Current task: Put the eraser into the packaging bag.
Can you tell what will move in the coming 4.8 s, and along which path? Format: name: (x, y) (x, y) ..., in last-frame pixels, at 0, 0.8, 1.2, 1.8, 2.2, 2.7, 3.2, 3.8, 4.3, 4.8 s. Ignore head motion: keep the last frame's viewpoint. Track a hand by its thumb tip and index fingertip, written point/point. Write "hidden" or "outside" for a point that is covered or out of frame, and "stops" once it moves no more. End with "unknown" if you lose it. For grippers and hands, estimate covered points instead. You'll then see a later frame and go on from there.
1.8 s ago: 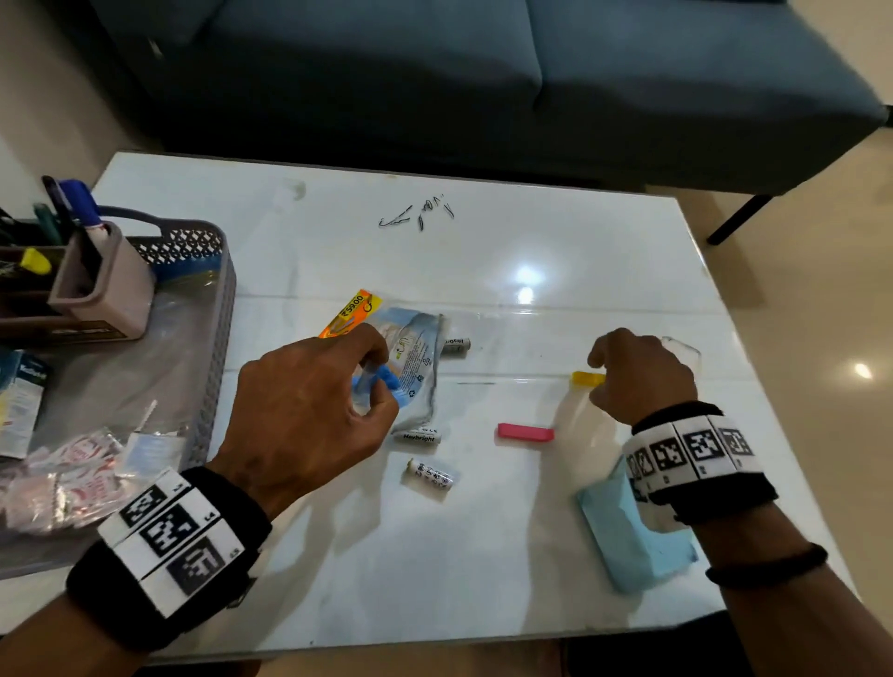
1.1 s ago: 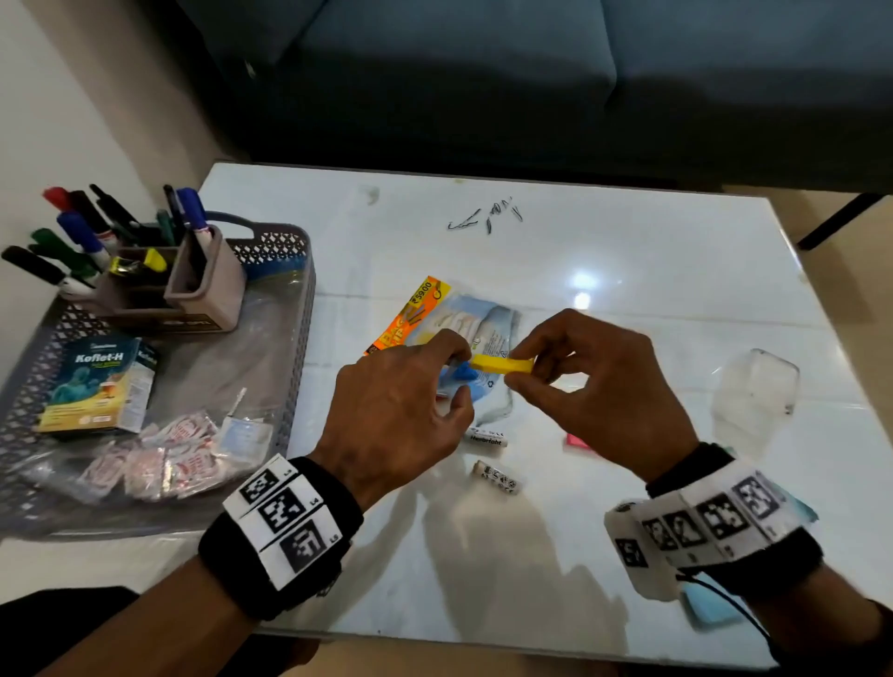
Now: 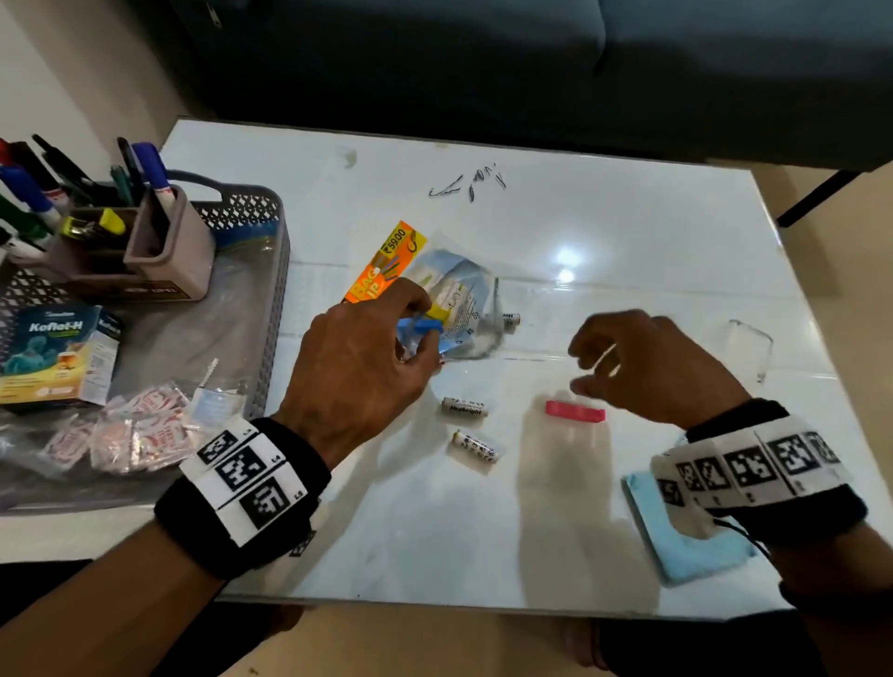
bag clip packaging bag with orange header: (435, 293) (435, 308) (437, 308) (460, 227) (500, 287) (481, 380) (487, 387) (461, 394) (456, 380) (461, 402)
yellow clip-shaped eraser: (438, 313) (412, 314) (426, 317) (465, 237) (499, 308) (498, 383) (500, 389) (478, 405) (472, 387) (474, 412)
pink clip-shaped eraser: (575, 410) (459, 355) (480, 327) (456, 217) (480, 294) (477, 379) (479, 384) (462, 402) (454, 384) (455, 408)
left hand: (441, 340)/(427, 313) (490, 400)/(451, 335) (499, 409)/(464, 341) (450, 300)/(457, 244) (470, 305)/(415, 195) (450, 299)/(443, 276) (431, 315)/(445, 308) (471, 341)/(447, 284) (423, 300)/(429, 288) (459, 327)/(460, 326)
right hand: (575, 392)/(579, 364) (467, 382)/(465, 376) (506, 364)/(497, 365) (443, 356)/(556, 229) (519, 300)/(552, 240) (532, 300)/(533, 271) (547, 306)/(533, 296) (497, 346)/(518, 295) (538, 316)/(539, 283) (497, 352)/(501, 320)

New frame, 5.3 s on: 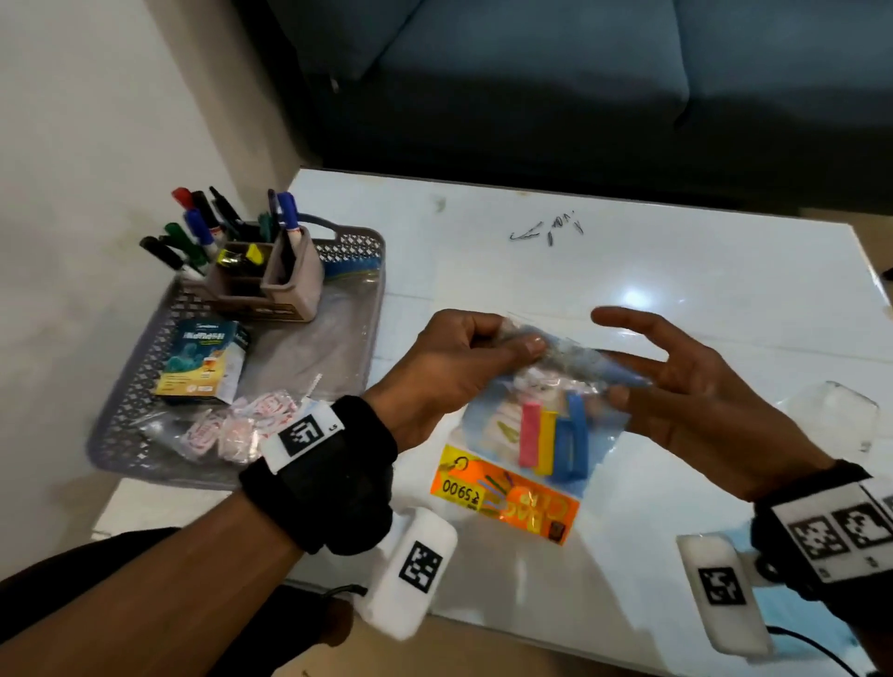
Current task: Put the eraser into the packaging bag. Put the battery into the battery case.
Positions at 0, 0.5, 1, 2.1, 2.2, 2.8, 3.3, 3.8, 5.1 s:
bag clip packaging bag with orange header: (537, 430) (442, 392) (263, 328) (270, 372) (265, 370) (277, 376) (287, 381) stops
yellow clip-shaped eraser: (546, 441) (440, 402) hidden hidden hidden hidden hidden hidden hidden
pink clip-shaped eraser: (529, 434) (419, 406) hidden hidden hidden hidden hidden hidden hidden
clear plastic battery case: (841, 417) (841, 417) (841, 417) (841, 417) (841, 417) (841, 417) (841, 417) (826, 424) (487, 387)
left hand: (531, 345)/(537, 346) (360, 349)/(373, 323) (161, 380)/(163, 373) (236, 446)/(268, 408) (225, 441)/(257, 409) (455, 399)/(457, 378) (801, 480)/(793, 439) (710, 472)/(707, 448) (492, 430)/(473, 361)
right hand: (613, 394)/(591, 323) (452, 408)/(456, 360) (294, 392)/(249, 343) (285, 435)/(284, 396) (274, 433)/(276, 394) (519, 381)/(523, 371) outside (799, 430)/(857, 426) (540, 458)/(544, 415)

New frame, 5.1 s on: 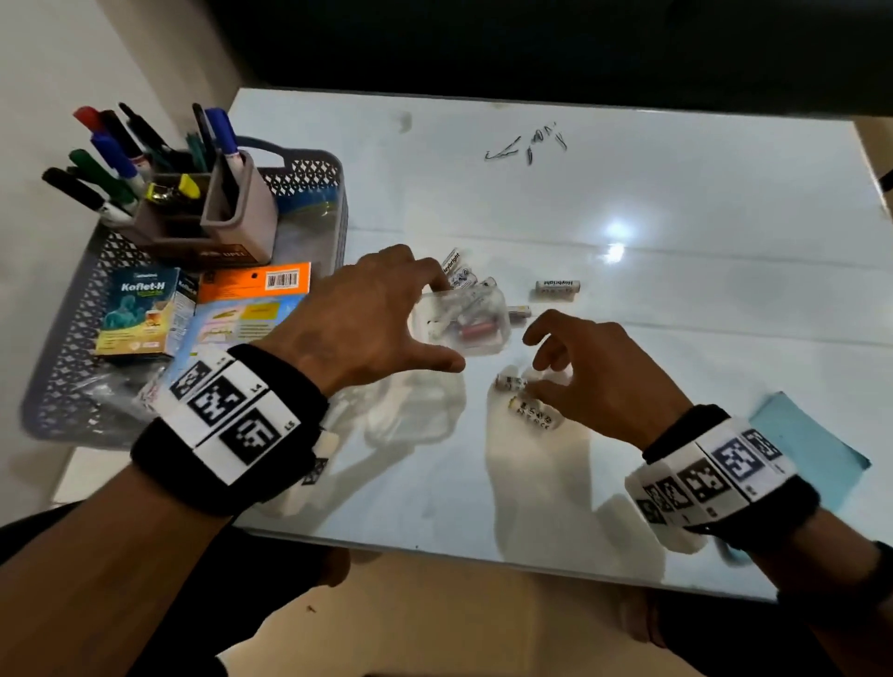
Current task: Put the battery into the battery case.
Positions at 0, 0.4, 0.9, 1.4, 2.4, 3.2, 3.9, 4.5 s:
clear plastic battery case: (463, 318) (565, 349) (608, 354) (617, 351) stops
white battery: (513, 381) (635, 337) (646, 309) (655, 265) (604, 297) hidden hidden hidden
white battery: (534, 412) (534, 412) (534, 412) (542, 387) (558, 332) hidden hidden hidden
left hand: (471, 363)/(447, 292) (562, 391)/(543, 313) (607, 401)/(576, 314) (528, 419)/(546, 422) (562, 305)/(554, 285) (586, 379)/(577, 368) (568, 381)/(557, 378) (547, 352)/(545, 330)
right hand: (524, 389)/(526, 345) (652, 351)/(630, 342) (652, 321)/(637, 308) (642, 289)/(644, 275) (588, 328)/(593, 287) (578, 360)/(591, 338) (579, 366)/(600, 366) (557, 369)/(557, 372)

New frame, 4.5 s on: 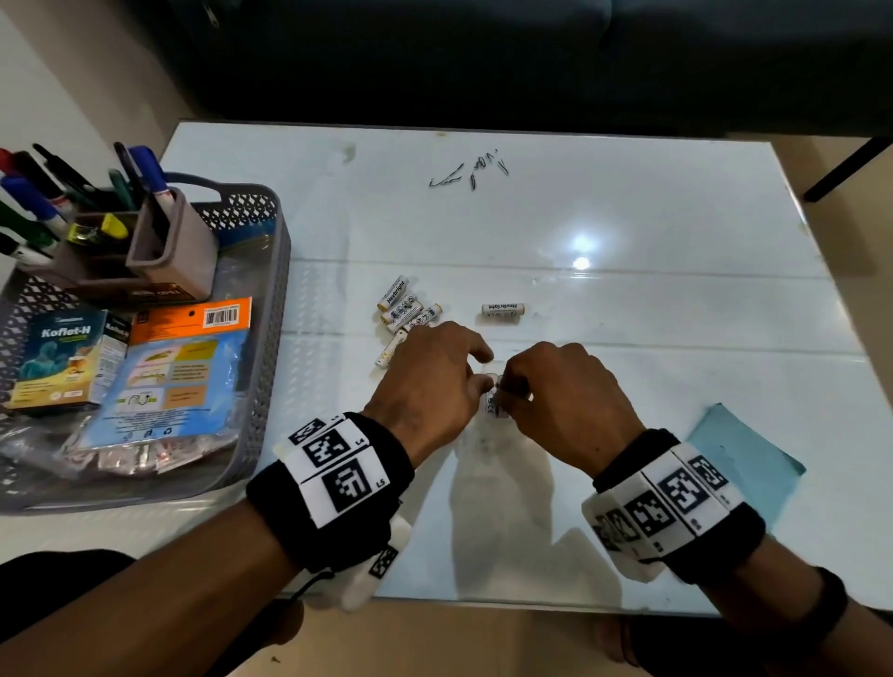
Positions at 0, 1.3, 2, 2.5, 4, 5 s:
white battery: (502, 311) (514, 326) (520, 305) (539, 320) hidden hidden
left hand: (490, 377)/(489, 355) (395, 330)/(386, 315) (482, 296)/(496, 283) (500, 312)/(507, 285) (520, 396)/(513, 363) (462, 377)/(443, 342)
right hand: (501, 393)/(503, 396) (521, 334)/(533, 353) (540, 300)/(547, 289) (558, 310)/(566, 296) (548, 386)/(550, 391) (541, 340)/(539, 337)

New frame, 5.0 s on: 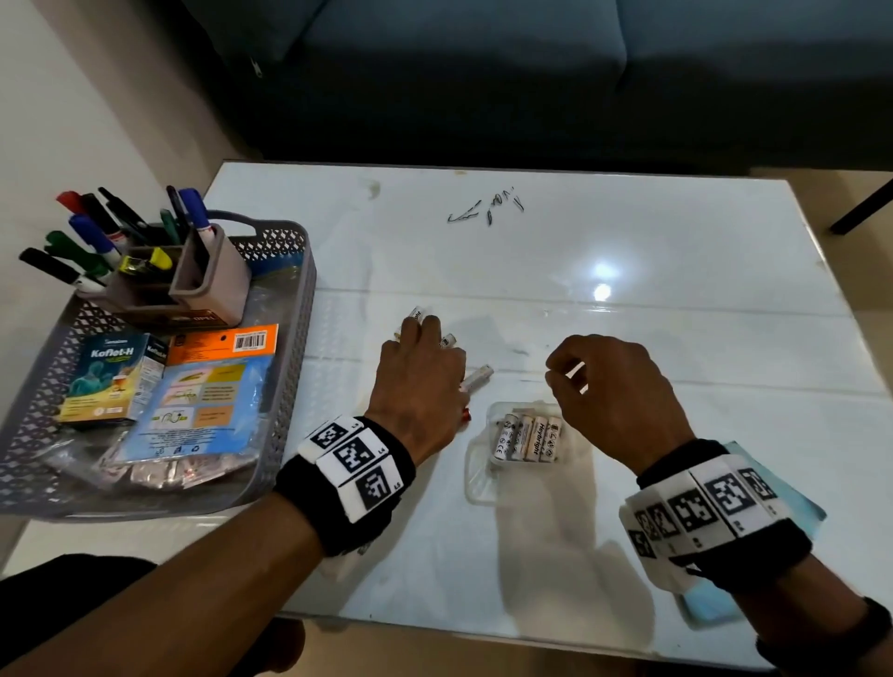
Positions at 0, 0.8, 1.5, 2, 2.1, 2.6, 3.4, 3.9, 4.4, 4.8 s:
white battery: (477, 377) (542, 344) (512, 413) hidden hidden hidden hidden hidden hidden hidden
red battery: (465, 415) (461, 468) (486, 400) (478, 409) (476, 410) (474, 410) (499, 362) (524, 347) (560, 327) (576, 401)
white battery: (436, 368) (436, 368) hidden hidden hidden hidden hidden (453, 386) (518, 347) (526, 432)
left hand: (473, 406)/(456, 371) (460, 487)/(447, 441) (491, 410)/(475, 415) (487, 419)/(479, 424) (483, 420)/(478, 427) (481, 421)/(476, 432) (473, 342)/(482, 322) (459, 376)/(444, 371) (527, 349)/(519, 344) (527, 433)/(523, 409)
right hand: (550, 374)/(548, 370) (533, 360)/(539, 321) (505, 408)/(529, 407) (503, 400)/(516, 416) (502, 399)/(514, 417) (501, 419)/(496, 422) (511, 384)/(524, 381) (528, 368)/(535, 343) (557, 348)/(562, 331) (573, 428)/(594, 415)

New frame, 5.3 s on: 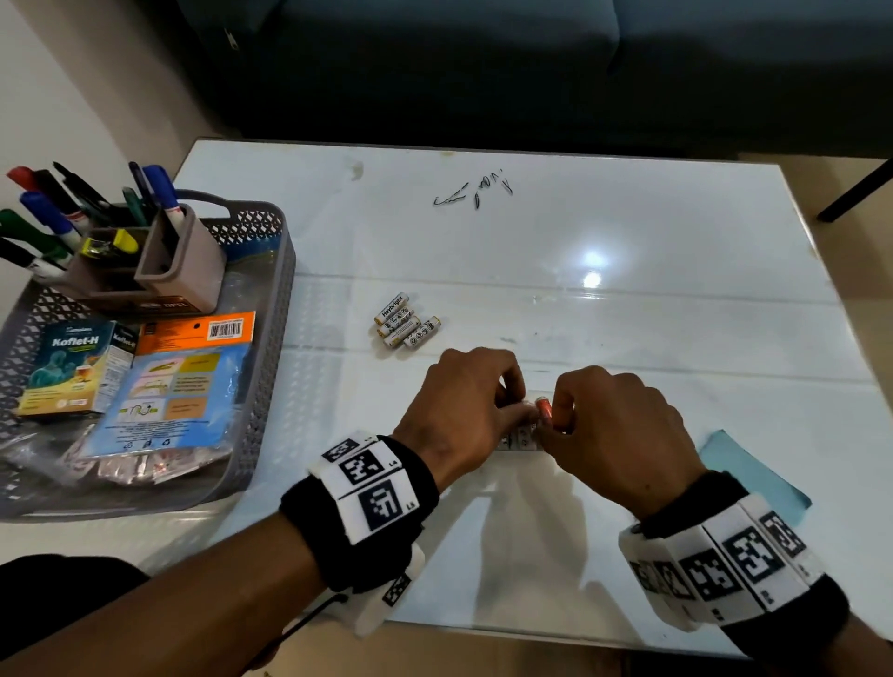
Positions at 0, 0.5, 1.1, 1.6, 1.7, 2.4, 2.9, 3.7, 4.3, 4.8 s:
red battery: (544, 410) (545, 416) (550, 435) (550, 435) (550, 435) (550, 435) (550, 435) (550, 435) (550, 435) hidden
white battery: (421, 332) (421, 332) (427, 328) (452, 360) (458, 364) (466, 382) (535, 307) hidden hidden hidden
white battery: (402, 332) (402, 332) hidden hidden hidden hidden (495, 315) hidden hidden hidden
pair of white batteries: (392, 314) (392, 314) (392, 314) (392, 314) (392, 314) (392, 314) (392, 314) (392, 314) (399, 305) (418, 349)
left hand: (540, 410)/(521, 398) (537, 421)/(539, 400) (419, 341)/(414, 316) (443, 366)/(435, 348) (444, 370)/(439, 354) (471, 395)/(459, 381) (517, 318)/(517, 300) (516, 408)/(512, 399) (411, 350)/(422, 312) (420, 359)/(423, 338)
right hand: (534, 413)/(564, 418) (548, 420)/(553, 422) (510, 355)/(507, 347) (515, 355)/(511, 338) (516, 354)/(512, 338) (503, 374)/(499, 348) (540, 310)/(546, 288) (529, 404)/(530, 406) (518, 364)/(517, 368) (513, 360)/(507, 357)

